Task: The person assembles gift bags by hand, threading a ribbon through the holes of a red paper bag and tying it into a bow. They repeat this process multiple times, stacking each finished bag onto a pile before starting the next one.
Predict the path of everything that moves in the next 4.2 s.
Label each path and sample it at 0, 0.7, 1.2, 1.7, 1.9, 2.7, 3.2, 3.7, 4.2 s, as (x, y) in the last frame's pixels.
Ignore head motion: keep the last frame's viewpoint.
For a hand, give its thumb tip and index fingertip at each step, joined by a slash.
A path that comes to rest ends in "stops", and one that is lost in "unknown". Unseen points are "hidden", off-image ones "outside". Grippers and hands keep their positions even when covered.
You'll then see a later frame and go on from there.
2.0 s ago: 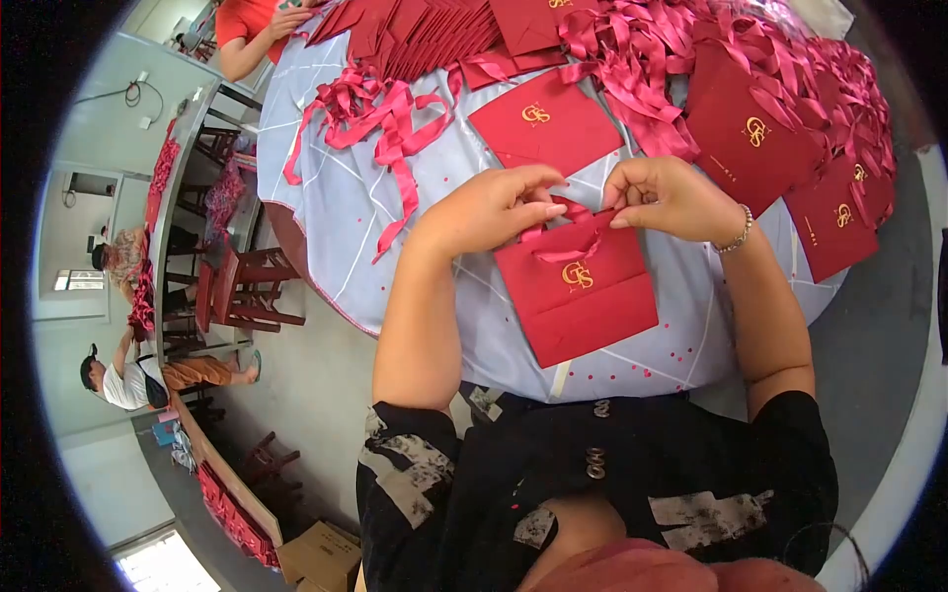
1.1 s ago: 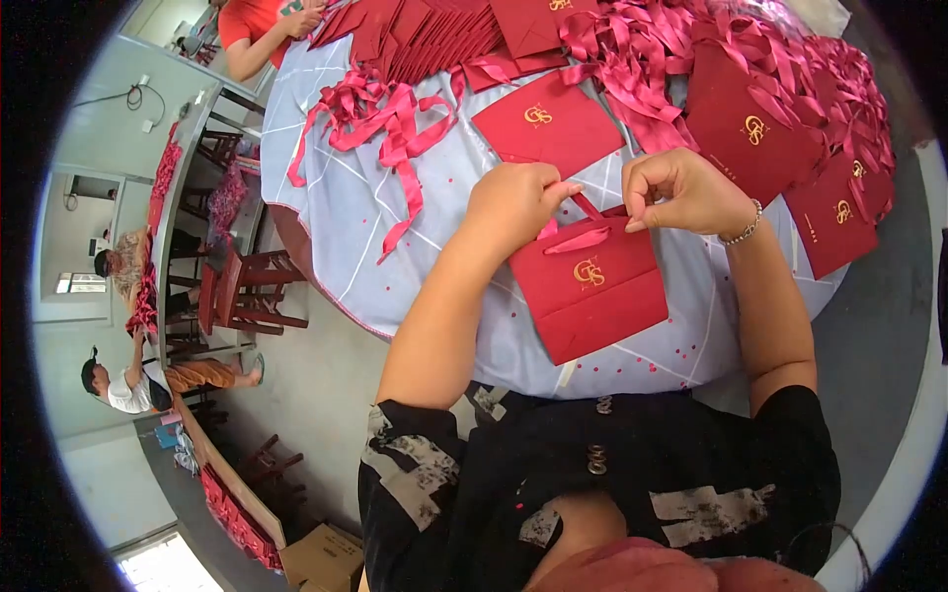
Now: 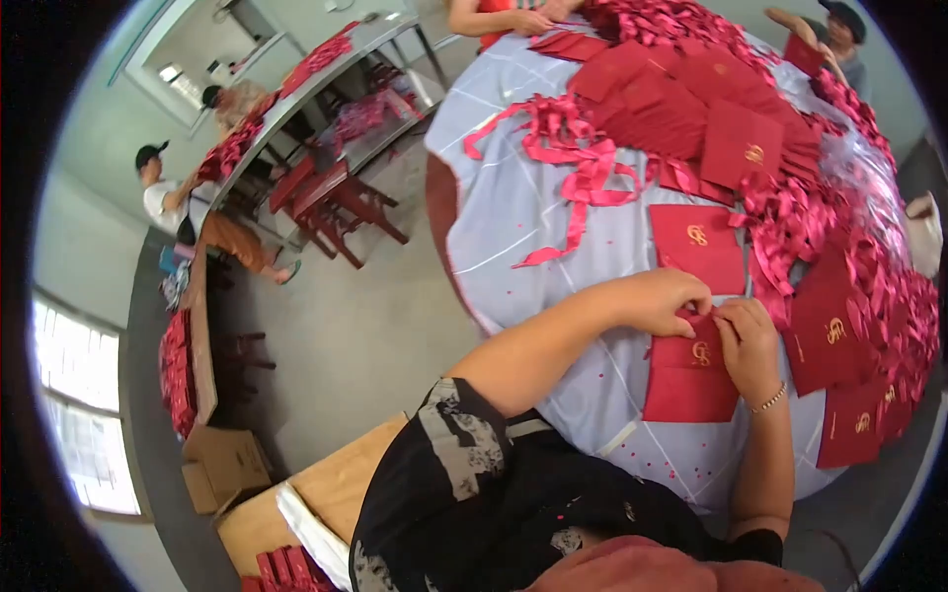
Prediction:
red paper gift bag: (695, 367) (694, 365) (679, 382) (672, 376) (671, 373) (661, 390) (665, 397) (627, 325) (650, 337)
pink satin ribbon: (699, 314) (706, 319) (716, 338) (710, 338) (707, 330) (699, 337) (706, 369) (696, 307) (726, 305)
left hand: (689, 336)/(699, 314) (694, 326)/(696, 322) (686, 325)/(691, 325) (695, 347)/(704, 335) (693, 340)/(691, 328) (698, 375)/(698, 363) (705, 380)/(694, 366) (640, 208)/(649, 274) (681, 233)/(680, 293)
right hand: (723, 320)/(726, 317) (725, 318)/(727, 314) (718, 330)/(714, 334) (714, 329)/(711, 344) (724, 317)/(718, 326) (698, 351)/(692, 341) (703, 352)/(709, 341) (748, 313)/(742, 304) (715, 322)/(715, 299)

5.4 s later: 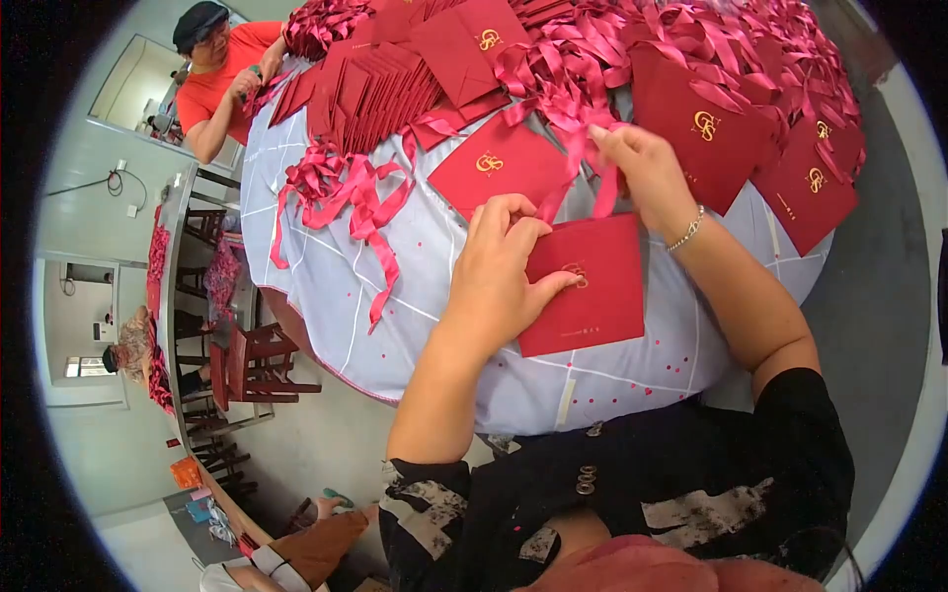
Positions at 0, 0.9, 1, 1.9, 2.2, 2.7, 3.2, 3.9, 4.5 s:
red paper gift bag: (584, 286) (576, 297) (574, 306) (575, 307) (568, 296) (576, 306) (573, 271) (574, 281) (577, 284)
pink satin ribbon: (606, 178) (630, 202) (619, 209) (639, 203) (541, 217) (639, 209) (639, 199) (647, 212) (651, 215)
left hand: (569, 281)/(544, 230) (557, 265)/(523, 243) (556, 262)/(526, 241) (555, 248)/(553, 242) (522, 232)/(511, 230) (542, 283)/(523, 249) (535, 256)/(525, 245) stops
right hand: (595, 133)/(600, 153) (595, 301)/(609, 292) (574, 308)/(574, 301) (569, 241)/(541, 210) (576, 231)/(550, 213) (555, 240)/(553, 233) (572, 213)/(544, 195) (551, 243)/(556, 237) (554, 237)/(562, 233)

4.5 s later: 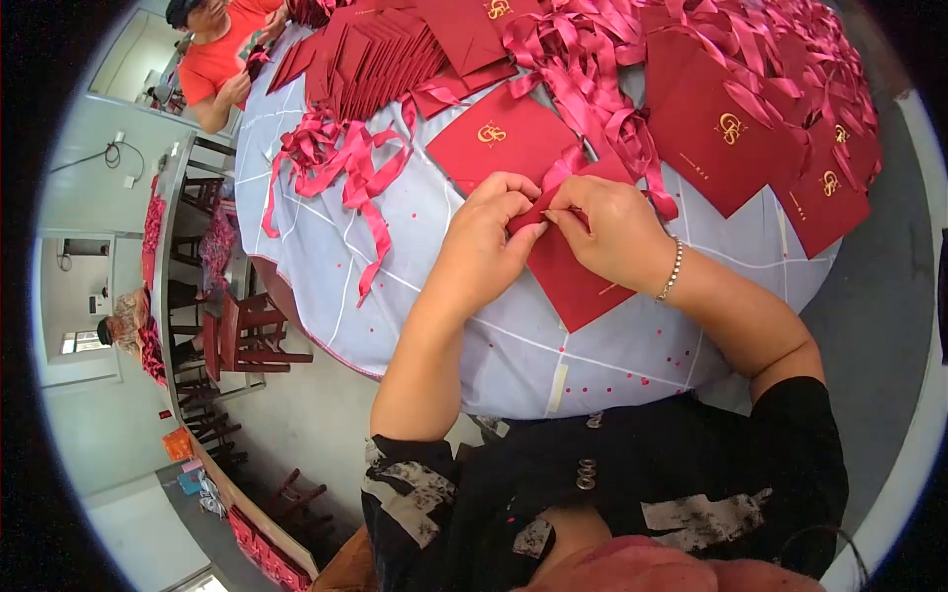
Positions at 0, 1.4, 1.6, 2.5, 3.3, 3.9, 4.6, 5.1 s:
red paper gift bag: (578, 266) (591, 304) (602, 300) (589, 295) (551, 278) stops
pink satin ribbon: (661, 200) (653, 200) (579, 269) (556, 246) (579, 215) (575, 200) (575, 187) (570, 187)
left hand: (537, 230)/(529, 217) (540, 290)/(556, 279) (540, 271)/(544, 265) (544, 233)/(560, 221) (511, 241)/(506, 235) stops
right hand: (556, 215)/(565, 212) (567, 291)/(572, 274) (569, 299)/(584, 263) (572, 245)/(563, 228) (655, 174)/(667, 165) (640, 120)/(641, 119) (641, 128)/(629, 103) (640, 107)/(640, 103)

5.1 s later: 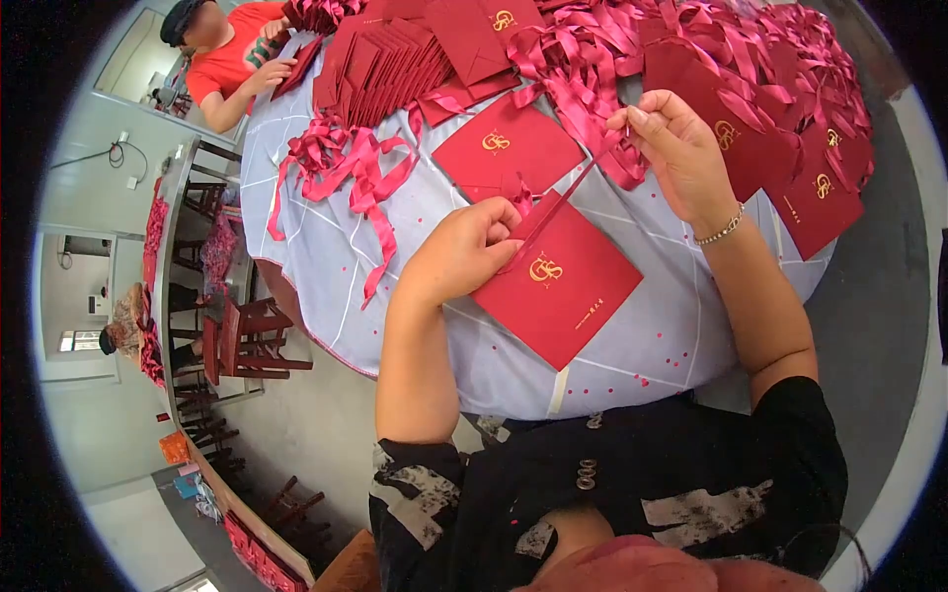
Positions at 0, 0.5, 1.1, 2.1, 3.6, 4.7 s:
red paper gift bag: (558, 280) (559, 281) (559, 285) (557, 292) (562, 282) (569, 298)
pink satin ribbon: (570, 192) (577, 193) (580, 196) (553, 221) (594, 264) (560, 263)
left hand: (513, 250)/(510, 235) (514, 260)/(515, 238) (512, 266)/(514, 242) (575, 245)/(561, 190) (547, 219)/(541, 203) (554, 249)/(538, 234)
right hand: (637, 116)/(636, 111) (644, 116)/(643, 108) (654, 111)/(657, 103) (569, 214)/(560, 206) (637, 181)/(601, 214) (564, 229)/(567, 223)

